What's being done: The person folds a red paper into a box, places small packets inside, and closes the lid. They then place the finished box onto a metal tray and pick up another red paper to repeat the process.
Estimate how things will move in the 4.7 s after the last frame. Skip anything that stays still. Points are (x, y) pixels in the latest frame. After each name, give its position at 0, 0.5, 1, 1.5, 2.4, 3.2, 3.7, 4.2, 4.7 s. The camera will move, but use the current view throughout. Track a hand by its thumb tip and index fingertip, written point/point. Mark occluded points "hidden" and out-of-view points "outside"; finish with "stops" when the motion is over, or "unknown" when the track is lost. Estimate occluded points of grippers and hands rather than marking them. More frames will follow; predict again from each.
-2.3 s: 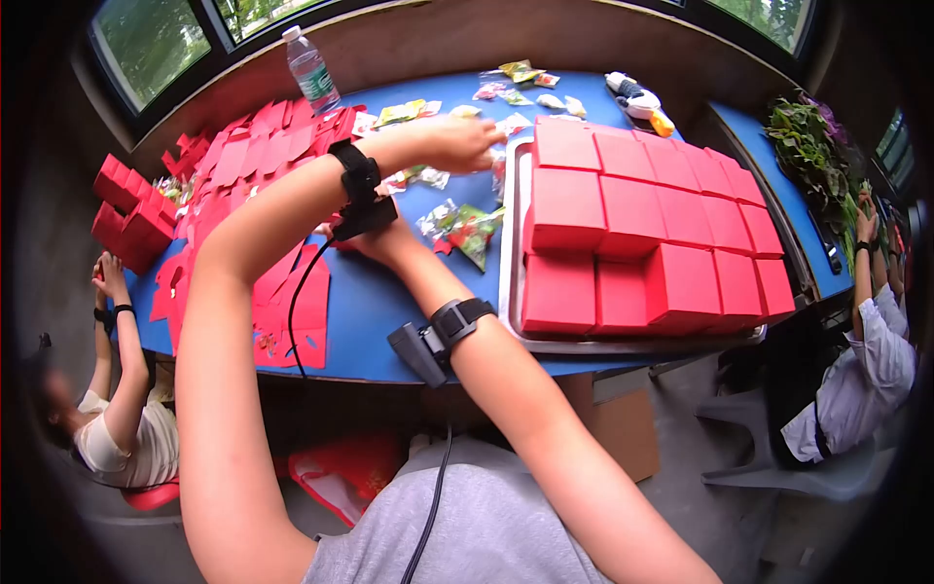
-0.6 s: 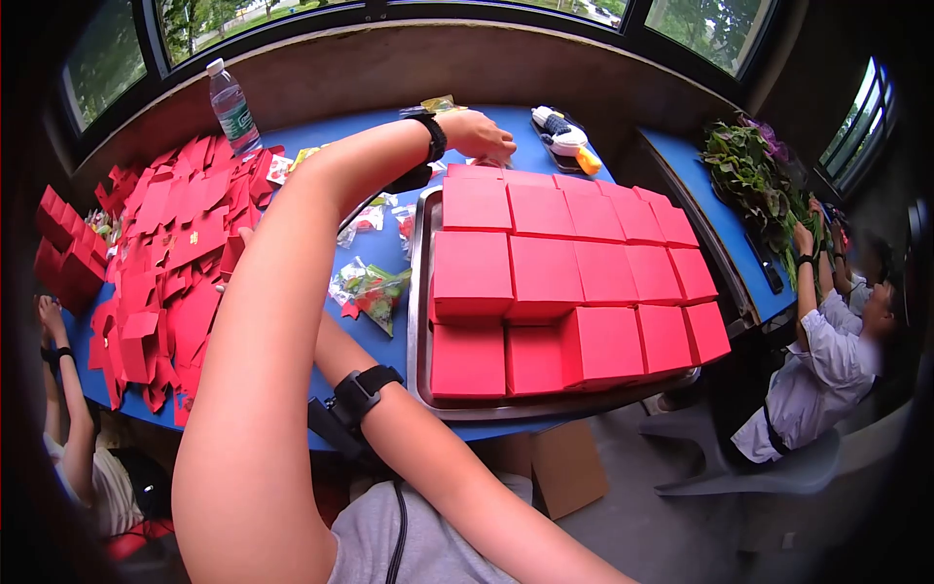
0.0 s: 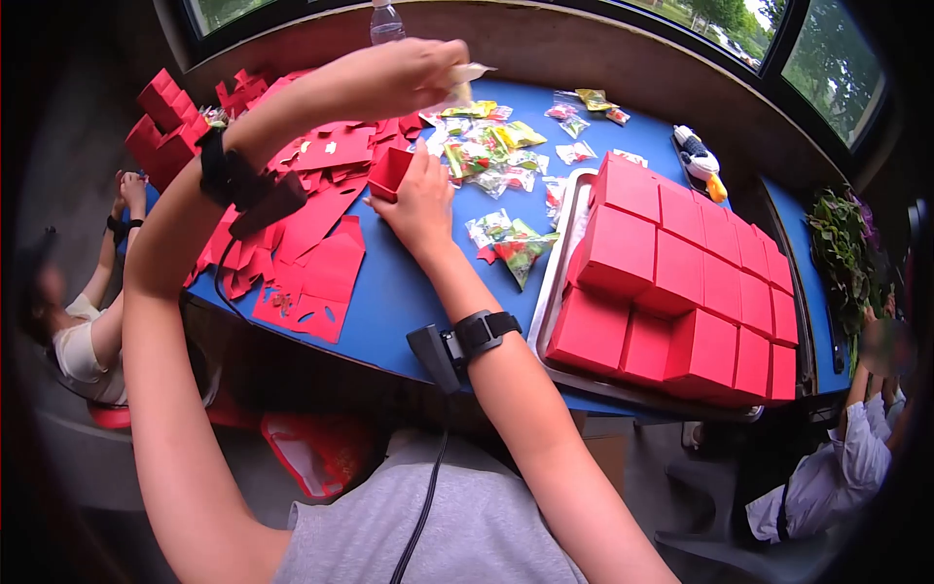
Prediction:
red paper box: (390, 175) (392, 188) (391, 186) (396, 185) (399, 186) (397, 178) (397, 182) (396, 182) (389, 142)
small pale candy packets: (463, 82) (413, 147) (401, 174) (394, 169) hidden hidden hidden hidden hidden
left hand: (446, 93)/(449, 74) (400, 175)/(399, 147) (394, 178)/(400, 158) (393, 168)/(390, 126) (386, 170)/(408, 138) (389, 169)/(415, 156) (394, 220)/(408, 142) (384, 184)/(405, 158) (386, 169)/(400, 93)
right hand: (371, 200)/(425, 141) (373, 206)/(429, 143) (375, 209)/(433, 137) (388, 198)/(448, 129) (416, 167)/(405, 152) (386, 199)/(415, 157) (384, 203)/(412, 158) (383, 202)/(407, 166) (440, 139)/(414, 148)

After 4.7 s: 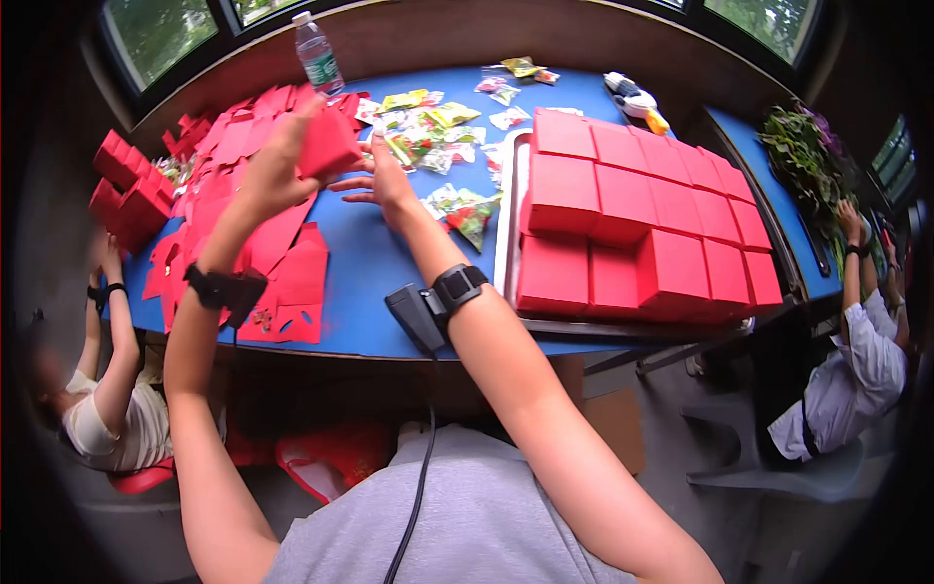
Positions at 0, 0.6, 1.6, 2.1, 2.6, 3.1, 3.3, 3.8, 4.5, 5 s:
red paper box: (327, 143) (629, 277) (621, 262) stops
red paper box: (245, 139) (245, 139) (245, 139) (261, 131) (250, 129) (364, 160) (358, 168) (310, 184) (334, 207) (322, 201)
left hand: (330, 168)/(328, 97) (617, 294)/(639, 221) (220, 135)/(216, 150) (208, 120)/(204, 128) (261, 116)/(271, 112) (357, 193)/(361, 130) (380, 201)/(364, 124) (332, 149)/(307, 138) (337, 160)/(338, 140) (321, 142)/(321, 131)
right hand: (374, 131)/(354, 147) (352, 160)/(350, 171) (354, 178)/(356, 176) (357, 178)/(358, 178) (338, 144)/(358, 139) (418, 122)/(379, 123) (394, 134)/(363, 143) (345, 149)/(358, 116) (345, 159)/(371, 134) (323, 189)/(345, 144)

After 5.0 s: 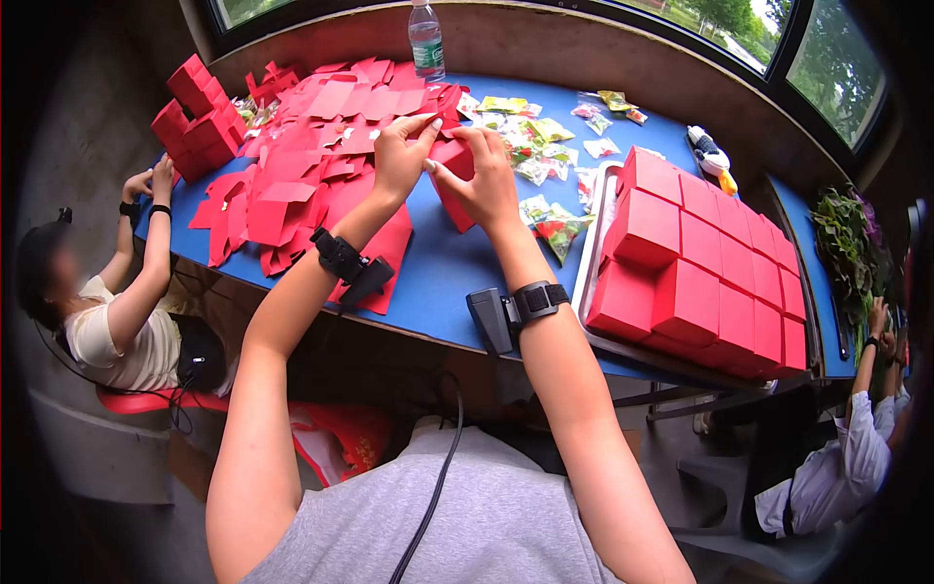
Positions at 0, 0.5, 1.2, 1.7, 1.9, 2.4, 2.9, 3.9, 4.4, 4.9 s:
red paper box: (454, 178) (453, 172) (457, 169) (488, 159) (483, 158) (458, 146) (459, 152) (464, 147) stops
left hand: (435, 123)/(435, 112) (421, 155)/(453, 139) (430, 160)/(447, 144) (438, 175)/(449, 139) (451, 185)/(464, 168) (441, 139)/(449, 115) (443, 150)/(450, 113) (445, 129)/(452, 105) (450, 122)/(454, 101) (443, 124)/(452, 113)
right hand: (430, 167)/(461, 131) (433, 182)/(466, 134) (429, 176)/(460, 129) (514, 129)/(478, 125) (510, 130)/(470, 128) (431, 168)/(471, 106) (438, 168)/(459, 117) (440, 164)/(466, 118) (440, 158)/(468, 122) (429, 154)/(470, 117)

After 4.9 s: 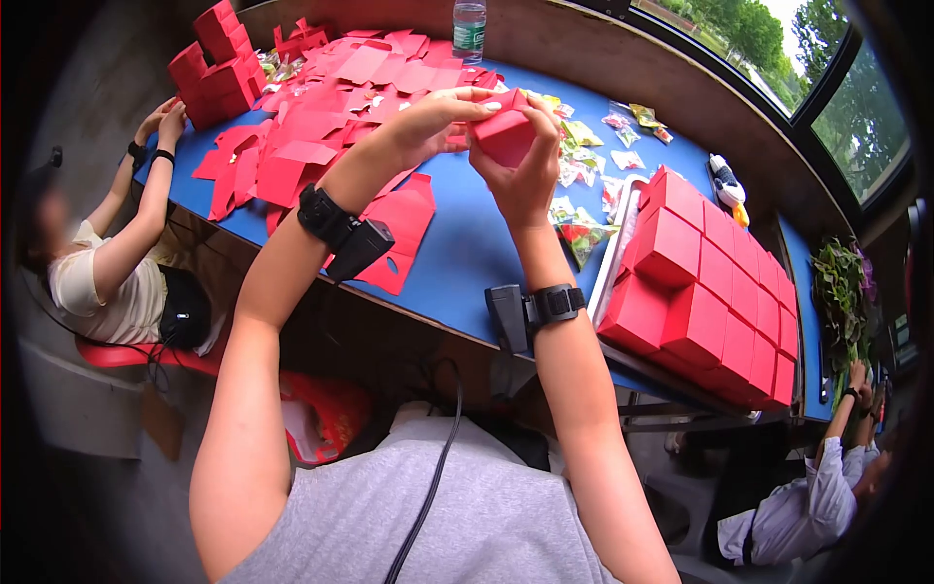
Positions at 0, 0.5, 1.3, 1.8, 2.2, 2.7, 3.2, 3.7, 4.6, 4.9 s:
red paper box: (504, 131) (505, 151) (480, 167) (466, 190) (475, 177) (464, 168) (457, 179) (456, 161) (469, 164) (459, 170)
green snack packet: hidden hidden (538, 144) (538, 144) (538, 144) (538, 144) (536, 157) (468, 95) (478, 138) (475, 142)
left hand: (493, 108)/(499, 100) (484, 172)/(505, 152) (475, 191)/(494, 127) (482, 186)/(493, 174) (487, 209)/(471, 133) (499, 114)/(506, 71) (543, 172)/(558, 139) (476, 93)/(474, 59) (472, 145)/(452, 153) (490, 149)/(470, 160)
right hand: (472, 137)/(524, 107) (539, 128)/(502, 117) (501, 134)/(478, 157) (445, 156)/(455, 131) (459, 190)/(471, 128) (442, 188)/(473, 138) (438, 181)/(470, 131) (438, 186)/(470, 137) (443, 182)/(497, 112) (444, 182)/(503, 111)

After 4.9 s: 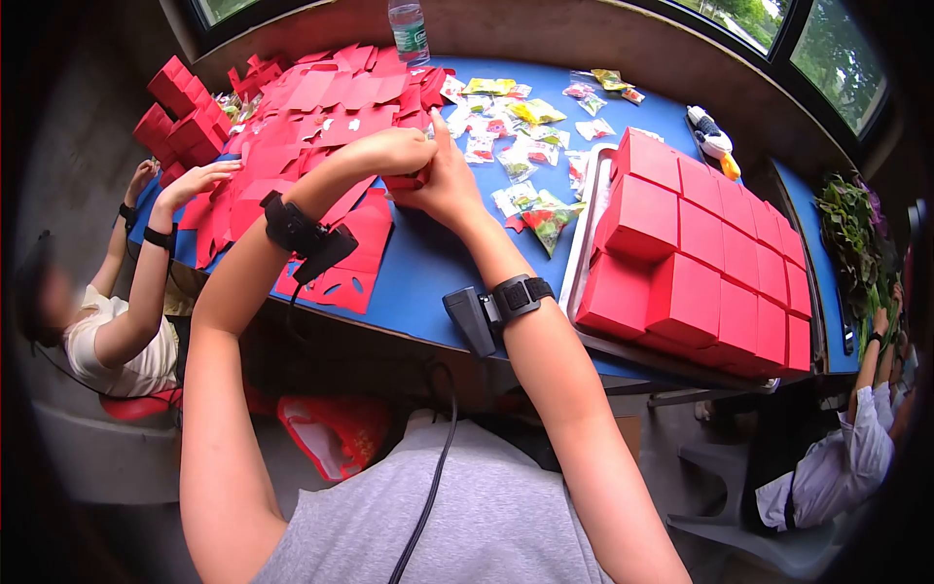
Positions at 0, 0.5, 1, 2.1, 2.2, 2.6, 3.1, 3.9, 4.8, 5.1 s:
green snack packet: (550, 220) (550, 220) (550, 220) (397, 125) (402, 125) (415, 133) (418, 146) (417, 153) (395, 172) (397, 172)
left hand: (432, 150)/(419, 164) (436, 113)/(412, 154) (483, 150)/(455, 116) (422, 129)/(400, 135) (426, 133)/(411, 137) (429, 132)/(401, 135) (418, 134)/(399, 137) (431, 183)/(409, 171) (442, 134)/(462, 105) (447, 136)/(453, 125)
right hand: (393, 193)/(438, 109) (395, 192)/(425, 135) (393, 185)/(411, 130) (395, 192)/(428, 127) (398, 190)/(430, 128) (399, 188)/(430, 128) (398, 189)/(430, 121) (400, 199)/(431, 133) (406, 204)/(413, 162) (407, 201)/(415, 168)

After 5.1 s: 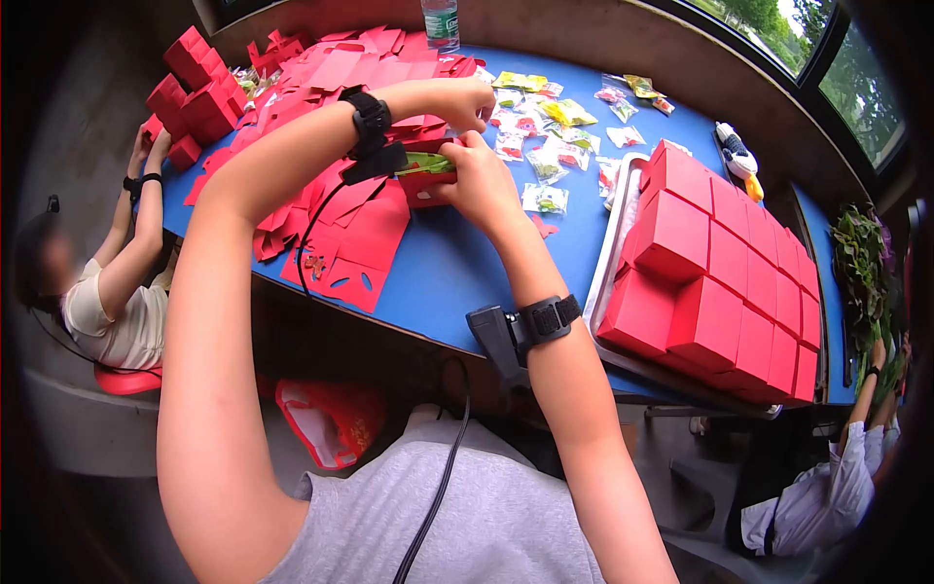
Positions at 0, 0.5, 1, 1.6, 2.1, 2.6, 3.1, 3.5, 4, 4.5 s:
red paper box: (426, 178) (427, 179) (430, 172) (431, 172) (430, 173) (429, 168) (429, 168) (432, 163) stops
green snack packet: (425, 164) (423, 159) (425, 154) (427, 153) (425, 155) (427, 153) (429, 153) (431, 147) (436, 145) (445, 136)
small clear candy packet: (483, 114) (430, 145) (453, 132) hidden hidden hidden hidden hidden hidden hidden
clear packet with red candy: (509, 146) (509, 146) (509, 146) (509, 146) (515, 145) (490, 72) (425, 126) (424, 128) hidden hidden
left hand: (476, 129)/(483, 118) (421, 146)/(426, 138) (447, 135)/(447, 129) (490, 99)/(495, 92) (501, 146)/(511, 133) (488, 59)/(491, 54) (414, 120)/(414, 111) (409, 123)/(419, 118) (422, 126)/(434, 133) (425, 138)/(431, 116)
right hand: (431, 194)/(442, 160) (430, 194)/(440, 151) (434, 185)/(440, 142) (434, 186)/(436, 143) (435, 186)/(444, 145) (433, 183)/(444, 131) (433, 183)/(446, 140) (434, 177)/(454, 132) (432, 176)/(469, 118) (439, 146)/(485, 125)

